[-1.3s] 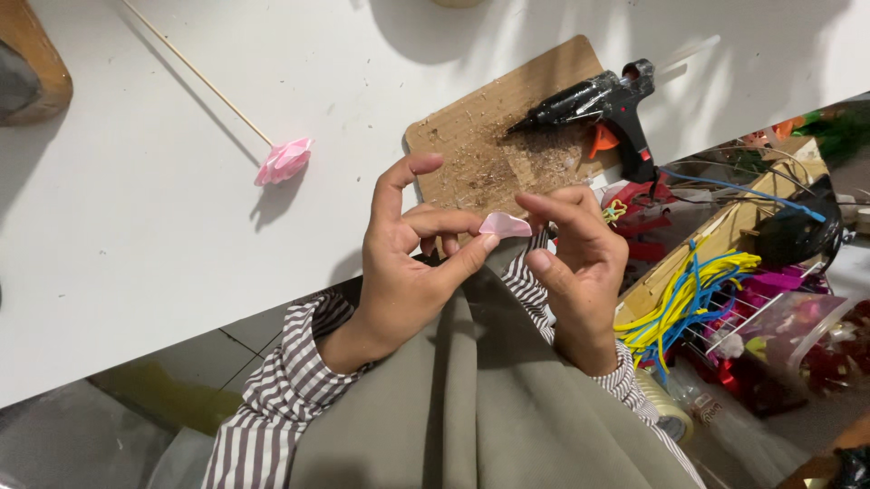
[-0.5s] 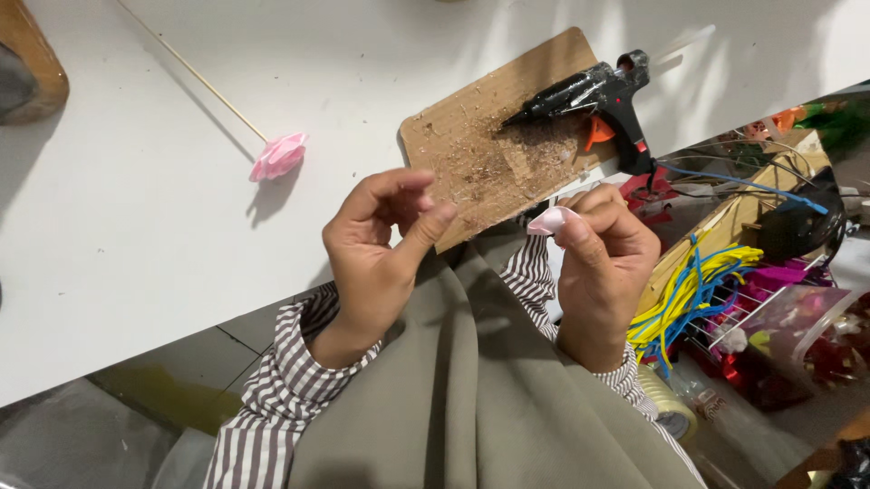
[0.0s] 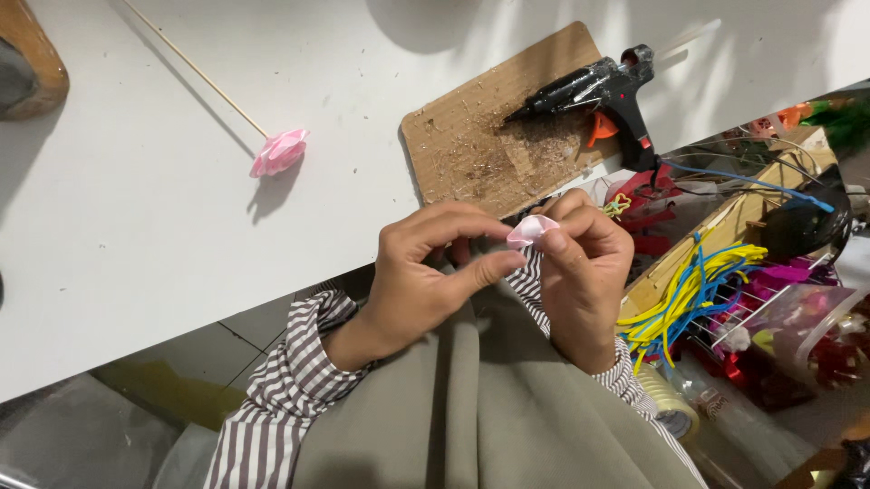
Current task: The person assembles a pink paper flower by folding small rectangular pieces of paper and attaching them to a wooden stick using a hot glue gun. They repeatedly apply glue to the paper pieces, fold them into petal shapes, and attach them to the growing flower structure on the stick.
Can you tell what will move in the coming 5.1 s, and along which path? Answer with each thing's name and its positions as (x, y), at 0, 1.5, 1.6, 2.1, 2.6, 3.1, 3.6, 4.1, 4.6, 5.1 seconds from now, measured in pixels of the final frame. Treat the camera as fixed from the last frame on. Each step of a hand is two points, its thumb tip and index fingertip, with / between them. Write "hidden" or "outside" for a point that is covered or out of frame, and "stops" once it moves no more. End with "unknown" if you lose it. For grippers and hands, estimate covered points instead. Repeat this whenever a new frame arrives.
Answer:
folded pink petal: (530, 231) (482, 220) (481, 219) (482, 213) (498, 221) (503, 224) (496, 225) (408, 209) (213, 205) (123, 225)
pink flower on wooden stick: (279, 153) (279, 153) (279, 153) (279, 153) (279, 153) (279, 153) (279, 153) (279, 153) (279, 153) (265, 197)
black hot glue gun: (598, 91) (595, 92) (595, 94) (610, 188) (638, 263) (626, 250) (632, 220) (582, 89) (593, 93) (593, 93)
left hand: (515, 257)/(509, 232) (475, 227)/(484, 212) (474, 225)/(482, 210) (473, 217)/(474, 207) (490, 226)/(496, 211) (501, 229)/(507, 216) (490, 226)/(495, 217) (398, 211)/(399, 207) (208, 212)/(208, 201) (121, 228)/(115, 217)
right hand: (547, 233)/(550, 249) (612, 142)/(634, 111) (616, 144)/(633, 119) (606, 219)/(640, 229) (620, 300)/(615, 269) (609, 290)/(613, 264) (610, 253)/(636, 241) (618, 104)/(621, 96) (339, 103)/(310, 92) (199, 141)/(186, 145)

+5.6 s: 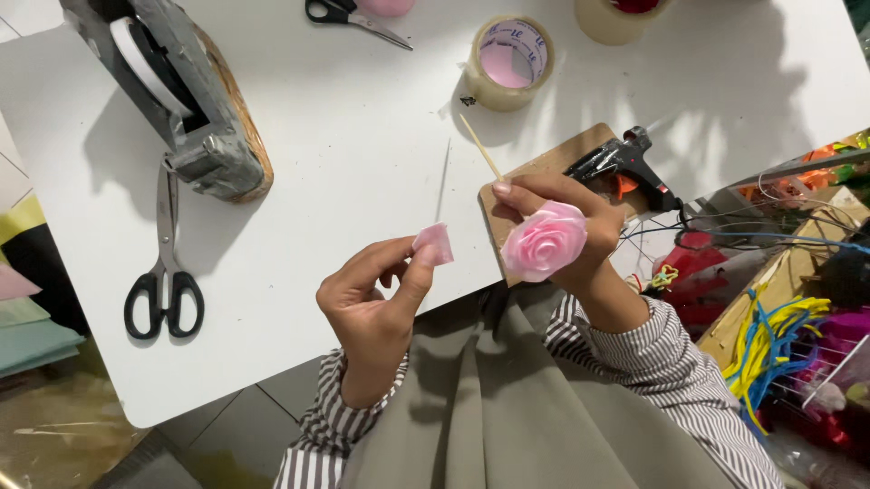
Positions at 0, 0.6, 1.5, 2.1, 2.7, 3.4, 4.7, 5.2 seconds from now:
folded pink petal: (434, 244) (515, 257) (539, 280) hidden hidden hidden hidden hidden
pink flower on wooden stick: (544, 242) (564, 256) (565, 270) (561, 286) (546, 287) (543, 280) (532, 276) (547, 262)
left hand: (439, 248)/(426, 239) (520, 263)/(512, 250) (542, 293)/(543, 273) (523, 308)/(534, 275) (523, 296)/(517, 282) (519, 286)/(516, 272) (507, 278)/(499, 277) (518, 306)/(505, 281)
right hand: (494, 206)/(500, 196) (520, 230)/(525, 214) (518, 259)/(524, 224) (510, 259)/(520, 239) (512, 256)/(510, 239) (508, 253)/(509, 241) (491, 254)/(497, 231) (505, 261)/(512, 224)

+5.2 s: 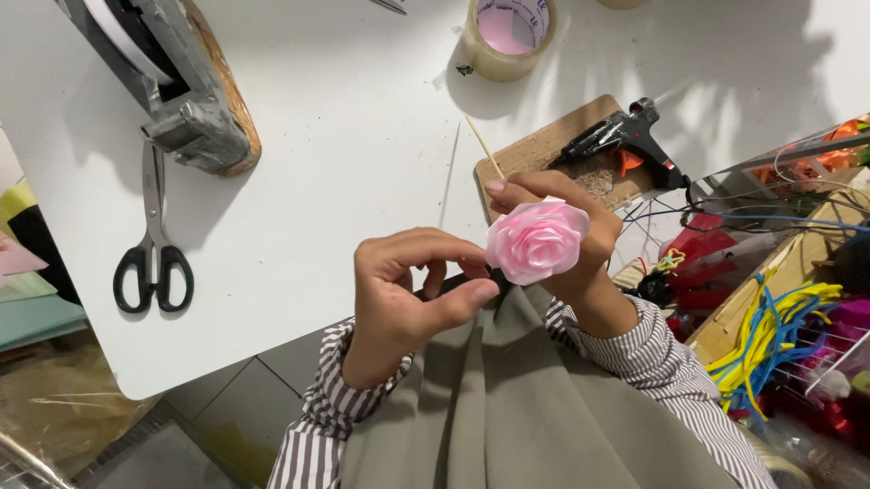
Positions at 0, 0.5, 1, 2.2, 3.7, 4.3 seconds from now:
pink flower on wooden stick: (537, 240) (531, 237) (512, 253) (520, 224) (397, 176) (408, 174)
left hand: (500, 284)/(488, 259) (517, 310)/(501, 263) (485, 235)/(486, 238) (447, 300)/(335, 169) (395, 156)/(387, 141) (379, 168)/(396, 152)
right hand: (491, 238)/(500, 199) (482, 232)/(502, 195) (476, 227)/(481, 209) (482, 202)/(496, 172) (515, 27)/(510, 34) (526, 25)/(518, 15)

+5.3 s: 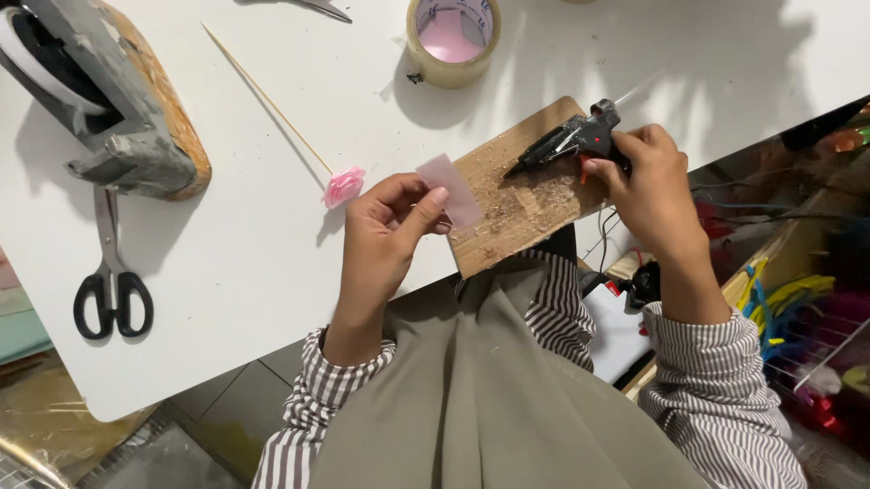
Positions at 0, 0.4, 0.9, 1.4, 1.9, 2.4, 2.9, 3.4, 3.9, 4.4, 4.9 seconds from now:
black hot glue gun: (578, 140) (597, 190) (670, 224) (731, 192) (743, 173) (768, 163) (791, 194) (731, 186) (750, 198) (708, 215) (707, 221)
flat pink rectangular strip: (451, 192) (479, 210) (521, 218) (542, 234) (577, 257) (628, 254) (596, 247) (603, 246) (567, 210) (570, 223) (558, 210)
left hand: (442, 195)/(443, 189) (475, 212)/(471, 194) (512, 216)/(514, 215) (533, 242)/(539, 238) (560, 256)/(570, 258) (601, 255)/(604, 190) (590, 249)/(591, 244) (594, 243)/(594, 231) (554, 207)/(552, 205) (556, 220)/(553, 215) (545, 208)/(543, 206)
right hand: (587, 163)/(610, 138) (605, 203)/(617, 180) (644, 263)/(650, 227) (702, 240)/(683, 217) (653, 250)/(668, 208) (633, 245)/(663, 196) (687, 258)/(685, 224) (624, 246)/(646, 227) (687, 254)/(691, 218) (635, 268)/(661, 228) (648, 277)/(664, 235)

